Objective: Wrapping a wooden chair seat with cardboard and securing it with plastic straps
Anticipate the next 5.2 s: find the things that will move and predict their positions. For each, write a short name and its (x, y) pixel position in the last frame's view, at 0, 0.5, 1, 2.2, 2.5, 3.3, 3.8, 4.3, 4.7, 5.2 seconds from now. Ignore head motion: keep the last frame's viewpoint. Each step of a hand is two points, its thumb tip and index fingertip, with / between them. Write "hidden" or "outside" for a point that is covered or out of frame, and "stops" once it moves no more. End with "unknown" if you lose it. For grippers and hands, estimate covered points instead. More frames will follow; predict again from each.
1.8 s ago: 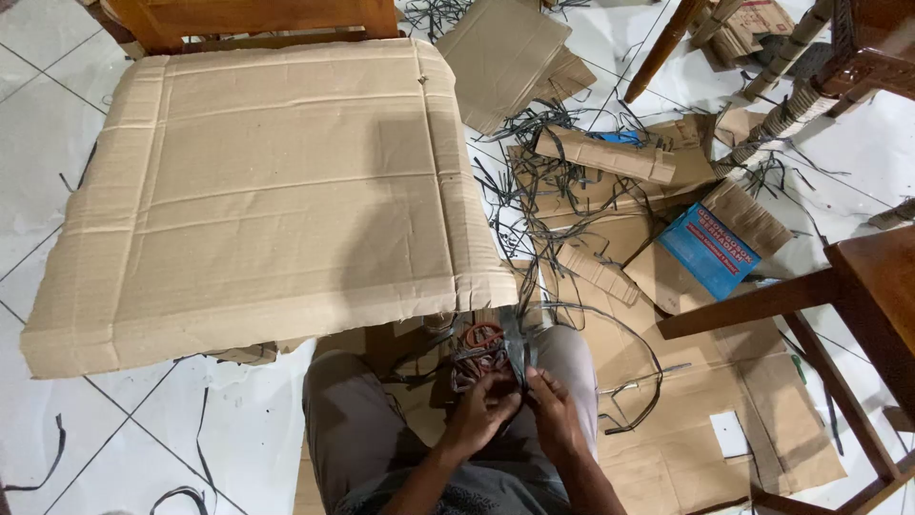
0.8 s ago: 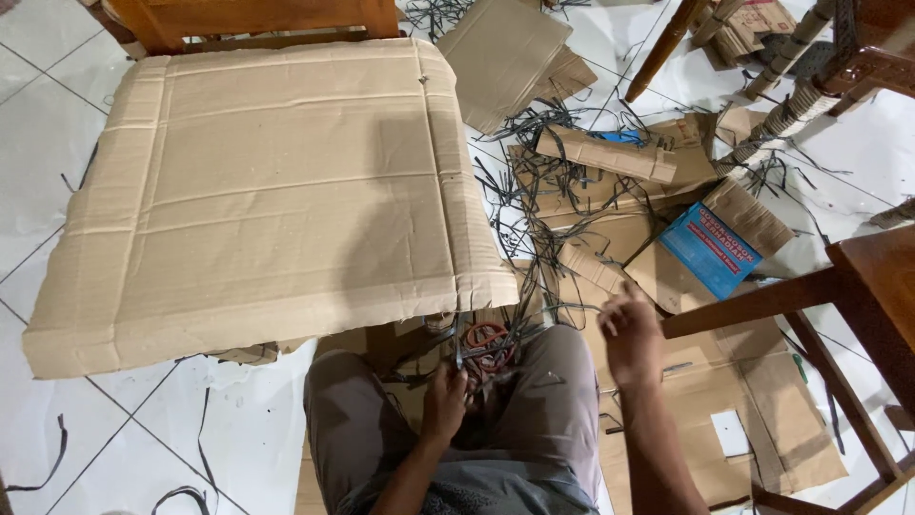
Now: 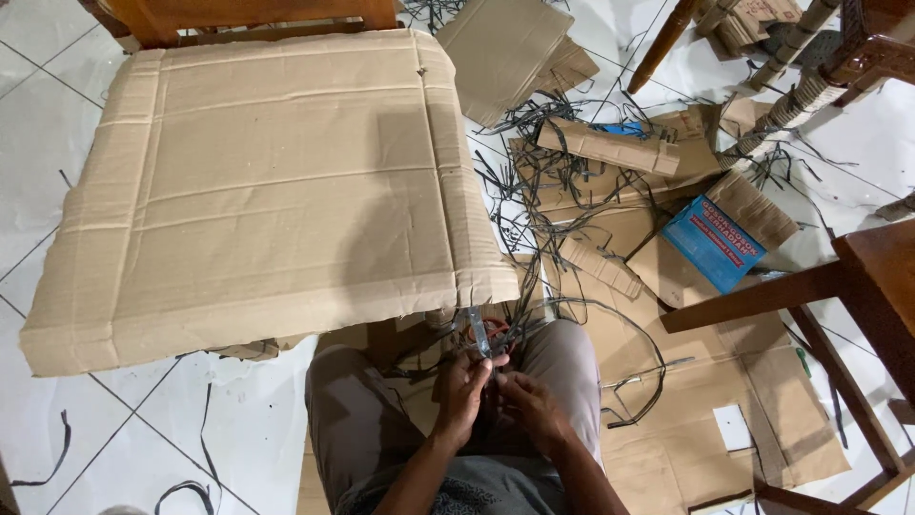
black plastic strap: (480, 338) (508, 385) (487, 381) (526, 369) (488, 401) (493, 359) (483, 409) (500, 374) (522, 368) (524, 369)
left hand: (487, 364)/(495, 359) (455, 356)/(460, 358) (461, 339)/(464, 346) (432, 351)/(439, 347) (448, 344)/(458, 338) (507, 381)/(493, 369) (448, 346)/(468, 338) (456, 333)/(470, 314) (506, 366)/(509, 381) (435, 345)/(441, 355)
right hand: (506, 380)/(499, 391) (575, 363)/(571, 357) (499, 407)/(492, 417) (616, 364)/(608, 365) (518, 384)/(506, 373) (523, 364)/(521, 380) (565, 362)/(538, 360) (513, 394)/(508, 406) (552, 363)/(546, 371) (613, 359)/(606, 363)

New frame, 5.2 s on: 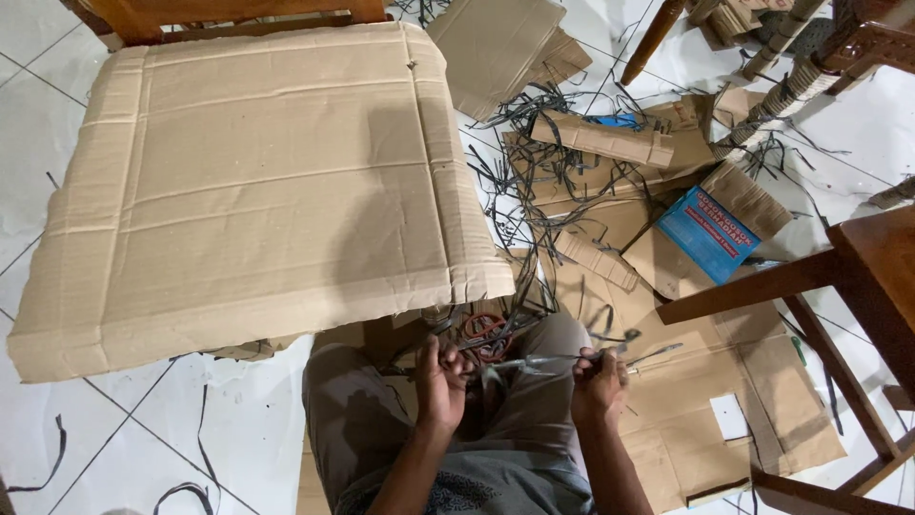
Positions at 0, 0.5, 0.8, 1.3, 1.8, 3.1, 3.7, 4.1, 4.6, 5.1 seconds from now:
black plastic strap: (522, 363) (552, 331) (529, 334) (508, 373) (514, 334) (553, 328) (512, 337) (497, 355) (502, 354) (494, 334)
left hand: (432, 340)/(439, 350) (493, 397)/(486, 388) (503, 383)/(496, 381) (456, 354)/(471, 362) (498, 375)/(491, 372) (415, 351)/(433, 373) (501, 356)/(500, 348) (471, 349)/(488, 358) (488, 361)/(490, 360) (425, 345)/(431, 345)
right hand: (611, 352)/(604, 357) (649, 313)/(642, 308) (528, 353)/(519, 341) (564, 354)/(550, 354) (569, 317)/(546, 317) (580, 322)/(564, 324) (513, 352)/(505, 343) (514, 365)/(505, 376) (509, 373)/(502, 376) (575, 382)/(561, 367)

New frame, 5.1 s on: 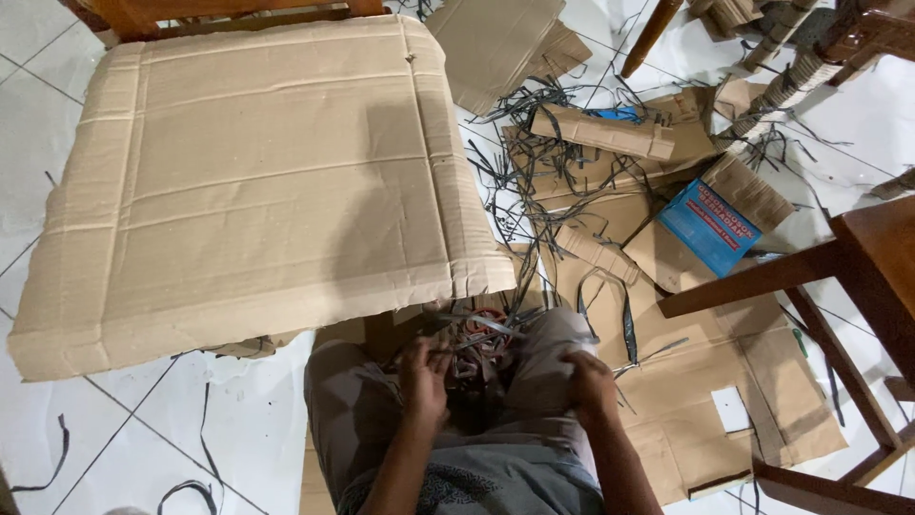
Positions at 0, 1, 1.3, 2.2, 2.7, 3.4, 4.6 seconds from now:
black plastic strap: (493, 329) (528, 314) (520, 308) (514, 326) (481, 351) (521, 353) (485, 359)
left hand: (424, 341)/(430, 341) (415, 336)/(439, 334) (421, 332)/(443, 328) (420, 342)/(425, 366) (455, 351)/(464, 345) (478, 407)/(466, 410) (486, 330)/(502, 332)
right hand: (574, 375)/(560, 361) (587, 350)/(604, 342) (502, 393)/(489, 354) (602, 345)/(596, 341) (505, 391)/(514, 395) (556, 319)/(533, 318) (476, 432)/(471, 427)

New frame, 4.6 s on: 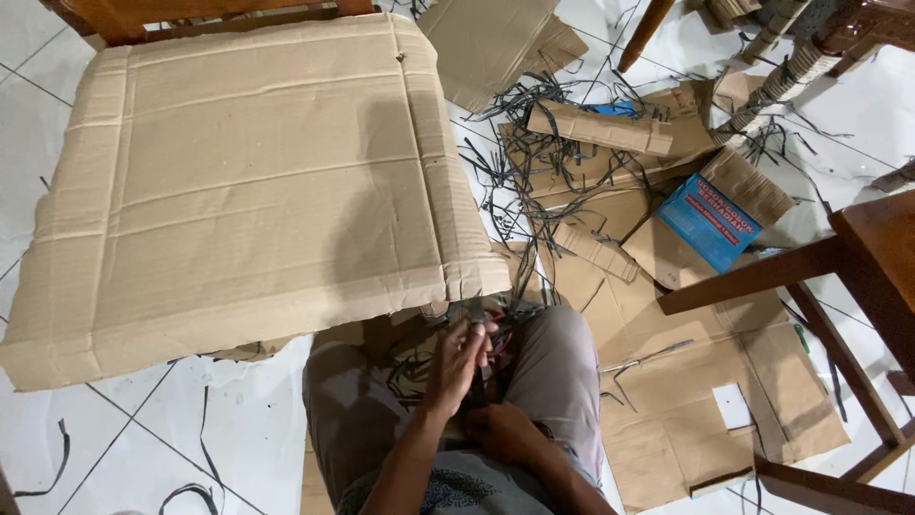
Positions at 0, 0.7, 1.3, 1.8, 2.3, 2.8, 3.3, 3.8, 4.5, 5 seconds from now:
black plastic strap: (482, 358) (519, 371) (497, 325) (507, 326) (513, 332) (521, 338) (526, 344) (502, 365) (519, 348) (512, 344)
left hand: (482, 329)/(498, 331) (482, 414)/(477, 408) (498, 340)/(504, 334) (504, 350)/(501, 346) (503, 353)/(498, 352) (489, 344)/(494, 341) (453, 320)/(454, 330) (470, 322)/(474, 325) (509, 359)/(509, 347) (507, 357)/(506, 350)
right hand: (474, 431)/(469, 426) (568, 320)/(533, 318) (503, 367)/(492, 376) (523, 357)/(510, 348) (512, 361)/(514, 358) (552, 345)/(543, 345) (605, 323)/(586, 319) (498, 372)/(484, 371) (536, 334)/(526, 344) (517, 347)/(517, 344)

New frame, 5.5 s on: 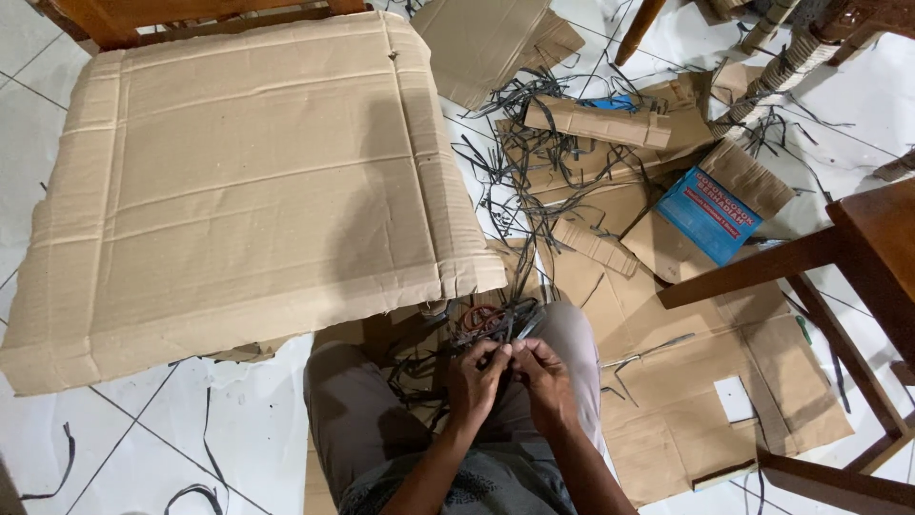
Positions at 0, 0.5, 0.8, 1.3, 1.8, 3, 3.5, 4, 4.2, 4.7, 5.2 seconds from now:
black plastic strap: (512, 340) (522, 358) (489, 370) (504, 368) (519, 346) (520, 336) (552, 351) (532, 370) (522, 342) (494, 379) (514, 352)
left hand: (506, 351)/(506, 353) (459, 334)/(462, 334) (457, 329)/(464, 325) (453, 328)/(461, 311) (499, 341)/(507, 334) (504, 342)/(517, 340) (442, 323)/(457, 313) (425, 323)/(441, 308) (497, 340)/(509, 321) (422, 325)/(441, 308) (492, 345)/(502, 344)
right hand: (520, 348)/(510, 350) (581, 339)/(578, 335) (543, 342)/(517, 340) (514, 368)/(503, 382) (529, 344)/(521, 375) (511, 356)/(505, 364) (599, 326)/(577, 321) (538, 353)/(521, 364) (522, 348)/(507, 354) (541, 336)/(527, 335) (515, 350)/(504, 360)

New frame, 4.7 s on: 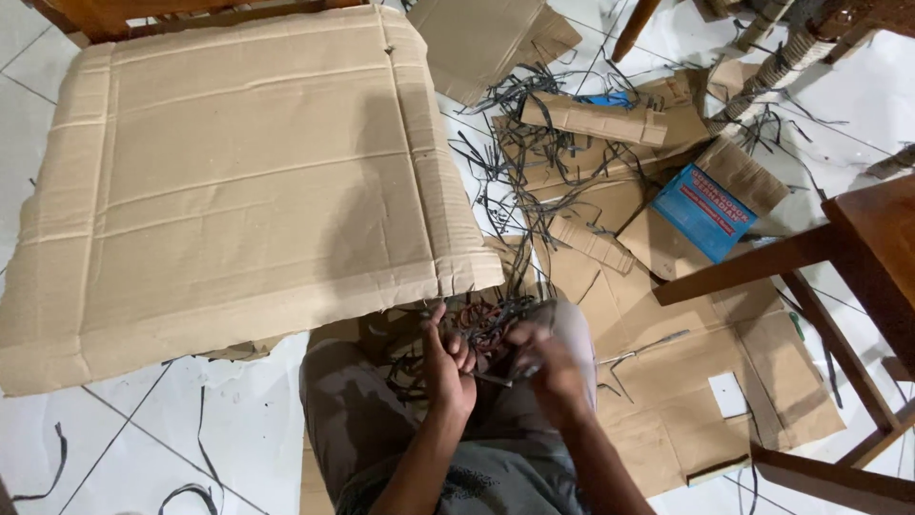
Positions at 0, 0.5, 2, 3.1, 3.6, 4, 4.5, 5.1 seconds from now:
black plastic strap: (493, 378) (514, 351) (478, 368) (498, 353) (494, 370) (466, 373) (500, 354) (497, 359)
left hand: (421, 323)/(441, 306) (492, 344)/(501, 343) (424, 327)/(446, 311) (427, 329)/(441, 317) (425, 338)/(443, 359) (401, 337)/(424, 344) (401, 335)/(423, 324) (413, 348)/(428, 353)
right hand: (541, 335)/(527, 334) (514, 349)/(503, 359) (486, 367)/(475, 371) (499, 359)/(479, 359) (546, 342)/(527, 351) (565, 342)/(538, 330) (476, 374)/(471, 381) (559, 336)/(546, 347)

